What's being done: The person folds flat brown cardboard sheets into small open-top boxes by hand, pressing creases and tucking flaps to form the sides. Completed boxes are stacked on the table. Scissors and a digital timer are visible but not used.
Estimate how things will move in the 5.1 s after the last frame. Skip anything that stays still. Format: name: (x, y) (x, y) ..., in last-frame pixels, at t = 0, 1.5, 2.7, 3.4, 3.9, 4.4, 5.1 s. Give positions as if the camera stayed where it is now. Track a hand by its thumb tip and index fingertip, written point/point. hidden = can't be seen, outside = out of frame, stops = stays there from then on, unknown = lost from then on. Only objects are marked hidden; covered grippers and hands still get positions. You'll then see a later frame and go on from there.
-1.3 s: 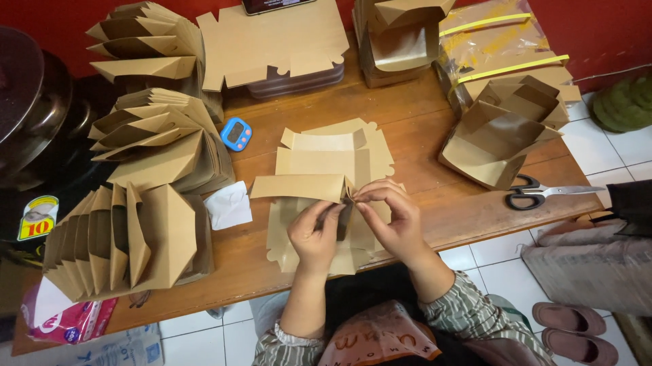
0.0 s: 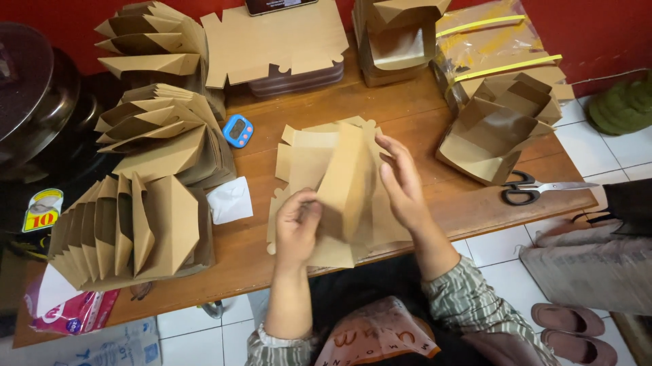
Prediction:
brown cardboard box: (344, 183) (301, 175) (300, 183) (298, 187) (300, 177) (303, 175) (306, 174)
left hand: (318, 203)/(318, 197) (337, 196)/(332, 187) (341, 199)/(339, 192) (344, 198)/(341, 194) (342, 197)/(340, 193) (345, 200)/(341, 196) (347, 204)/(342, 198)
right hand: (385, 164)/(379, 142) (345, 187)/(343, 168) (347, 190)/(350, 191) (353, 193)/(356, 196) (344, 195)/(349, 197) (350, 200)/(354, 198) (352, 199)/(358, 199)

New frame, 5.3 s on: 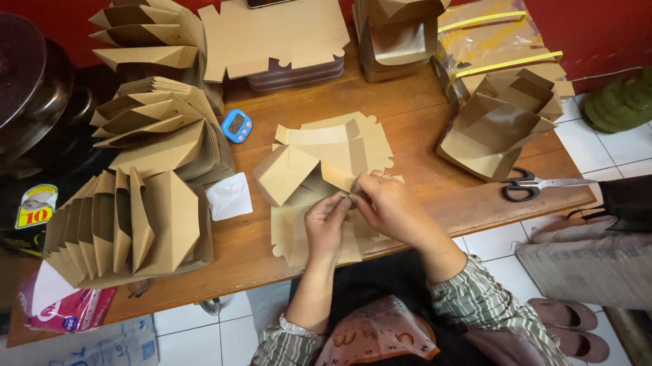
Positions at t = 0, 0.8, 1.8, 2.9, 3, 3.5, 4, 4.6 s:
brown cardboard box: (305, 178) (299, 172) (304, 166) (318, 181) (318, 179) (335, 208) (342, 199) (343, 204)
left hand: (348, 201)/(344, 195) (342, 202)/(335, 192) (338, 203)/(330, 181) (302, 203)/(301, 181) (290, 200)/(290, 184) (272, 195)/(269, 159) (284, 161)/(307, 144) (301, 158)/(307, 167)
right hand: (354, 199)/(361, 198) (348, 200)/(356, 201) (344, 187)/(350, 194) (368, 187)/(370, 158) (362, 194)/(367, 164) (370, 175)/(372, 144) (391, 137)/(364, 129) (369, 145)/(365, 147)

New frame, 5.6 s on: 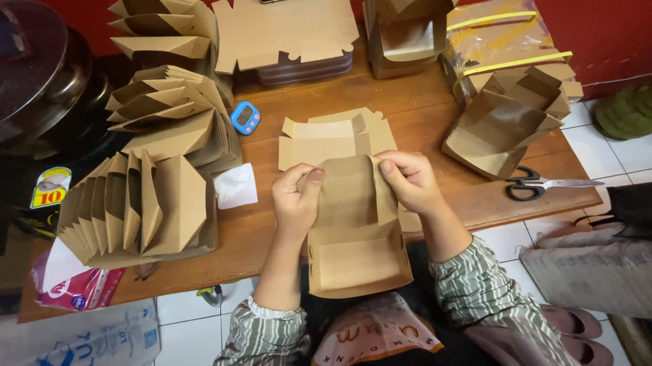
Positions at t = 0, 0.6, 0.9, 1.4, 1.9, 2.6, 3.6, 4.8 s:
brown cardboard box: (354, 226) (359, 208) (366, 201) (376, 193) (444, 166) (514, 113) (504, 114) (502, 118)
left hand: (321, 168)/(323, 182) (333, 153)/(336, 159) (344, 147)/(348, 154) (357, 145)/(362, 146) (429, 96)/(446, 85) (451, 147)/(463, 107) (446, 144)/(456, 114) (453, 147)/(457, 120)
right hand: (379, 156)/(371, 175) (380, 148)/(375, 158) (389, 142)/(381, 153) (398, 139)/(387, 139) (473, 172)/(460, 159) (560, 114)/(554, 104) (532, 134)/(536, 131) (520, 154)/(527, 141)

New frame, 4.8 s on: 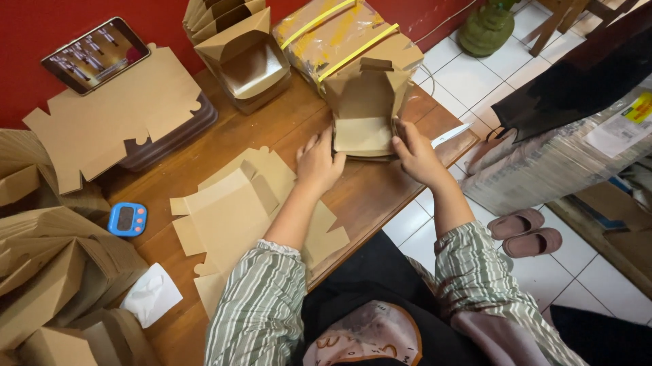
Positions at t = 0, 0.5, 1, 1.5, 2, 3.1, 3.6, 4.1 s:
brown cardboard box: (365, 112) (367, 123) stops
die-cut brown cardboard sheet: (236, 224) (236, 224) (236, 224) (236, 224) (254, 235) (237, 238) (240, 238) (246, 239)
left hand: (340, 153)/(333, 126) (339, 132)/(335, 122) (337, 143)/(334, 122) (339, 138)/(320, 109) (230, 258)/(214, 233) (251, 271)/(257, 267) (254, 255)/(256, 238) (260, 242)/(260, 226)
right hand: (394, 138)/(395, 121) (391, 133)/(400, 130) (393, 134)/(397, 132) (399, 133)/(405, 126) (272, 273)/(251, 256) (275, 280)/(278, 269) (273, 241)/(266, 235) (267, 233)/(253, 221)

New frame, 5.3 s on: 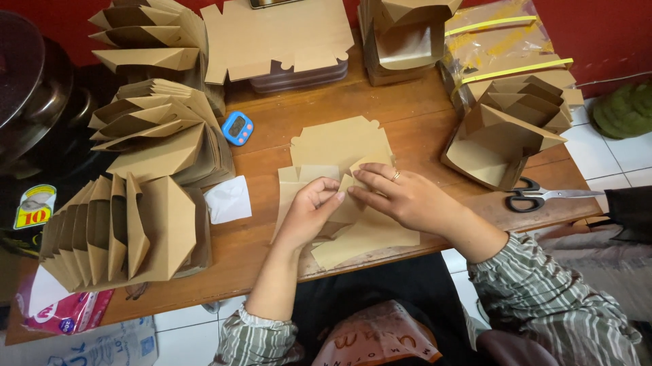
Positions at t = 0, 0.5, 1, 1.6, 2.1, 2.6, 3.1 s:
die-cut brown cardboard sheet: (341, 205) (342, 206) (341, 205) (340, 192) (332, 178) stops
left hand: (339, 198)/(341, 189) (341, 200)/(345, 193) (341, 199)/(343, 192) (338, 190)/(338, 184) (364, 191)/(363, 185) (359, 191)/(357, 186) (355, 192)/(353, 186)
right hand: (368, 197)/(356, 190) (367, 198)/(357, 195) (366, 199)/(361, 196) (372, 190)/(362, 186) (371, 183)/(382, 174) (375, 192)/(376, 194) (370, 189)/(380, 191)

